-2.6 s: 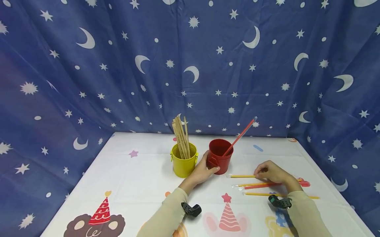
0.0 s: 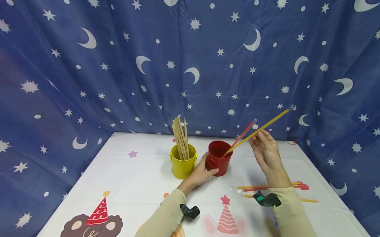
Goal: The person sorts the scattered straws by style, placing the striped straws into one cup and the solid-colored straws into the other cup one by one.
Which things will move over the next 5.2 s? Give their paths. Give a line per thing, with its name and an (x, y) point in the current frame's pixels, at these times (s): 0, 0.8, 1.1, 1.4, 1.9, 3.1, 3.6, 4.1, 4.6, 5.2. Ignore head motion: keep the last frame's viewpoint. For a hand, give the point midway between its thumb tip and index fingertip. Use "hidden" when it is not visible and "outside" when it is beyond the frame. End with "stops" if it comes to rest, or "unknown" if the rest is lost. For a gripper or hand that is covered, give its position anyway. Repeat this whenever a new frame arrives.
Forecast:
yellow wrapped straw: (257, 131) (243, 138) (241, 139) stops
right hand: (257, 132) (243, 139) (241, 141) (241, 141) (247, 141) (256, 181) (255, 184) (255, 185) (256, 185) (257, 181)

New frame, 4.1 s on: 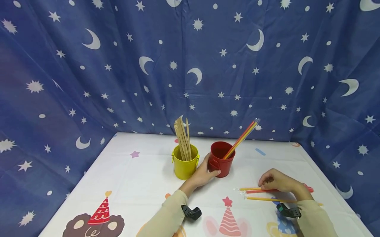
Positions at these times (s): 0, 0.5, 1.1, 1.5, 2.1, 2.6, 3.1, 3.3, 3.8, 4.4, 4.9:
yellow wrapped straw: (265, 188) (265, 186) (264, 182) (263, 176) (260, 168) (264, 152) (258, 136) (257, 134) (261, 132) (247, 137) (242, 142)
right hand: (258, 187) (259, 187) (259, 183) (257, 177) (254, 167) (260, 149) (259, 131) (260, 129) (265, 128) (248, 134) (243, 141)

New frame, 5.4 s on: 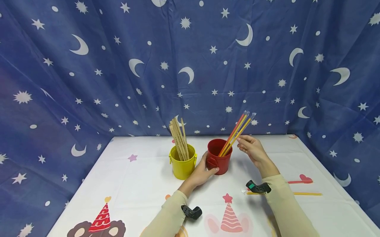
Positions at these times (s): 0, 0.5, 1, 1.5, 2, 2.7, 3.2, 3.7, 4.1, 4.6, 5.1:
red wrapped straw: (290, 182) (290, 182) (290, 182) (290, 182) (290, 182) (271, 187) (269, 188) (270, 187) (269, 182) (265, 176) (269, 166)
right hand: (237, 138) (238, 138) (245, 135) (254, 158) (259, 183) (263, 188) (263, 189) (262, 186) (260, 181) (259, 176) (260, 160)

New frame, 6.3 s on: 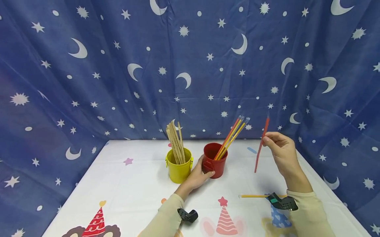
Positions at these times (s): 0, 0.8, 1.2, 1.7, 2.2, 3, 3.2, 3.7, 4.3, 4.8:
red wrapped straw: (262, 144) (255, 133) (246, 132) (236, 137) (234, 140) stops
right hand: (262, 137) (261, 126) (252, 127) (239, 133) (237, 137) (235, 138) (236, 139) (239, 137) (238, 152) (248, 176)

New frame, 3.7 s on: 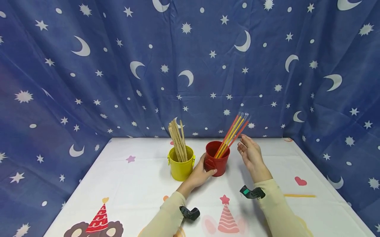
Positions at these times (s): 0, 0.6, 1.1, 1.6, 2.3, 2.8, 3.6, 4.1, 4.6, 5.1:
yellow wrapped straw: (285, 195) (285, 195) (285, 195) (285, 195) (274, 194) (273, 192) (264, 180) (265, 172) (258, 148) (258, 137)
right hand: (241, 136) (240, 151) (250, 175) (256, 190) (256, 194) (258, 194) (255, 178) (255, 165) (262, 139) (273, 126)

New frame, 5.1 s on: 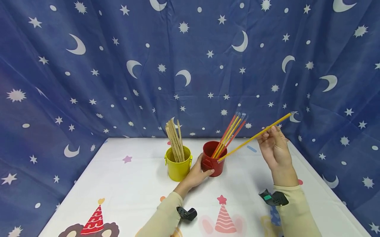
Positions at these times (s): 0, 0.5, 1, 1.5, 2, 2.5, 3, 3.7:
yellow wrapped straw: (255, 137) (251, 138) (253, 136) (237, 140) (233, 141) stops
right hand: (270, 126) (267, 128) (268, 127) (244, 135) (237, 140) stops

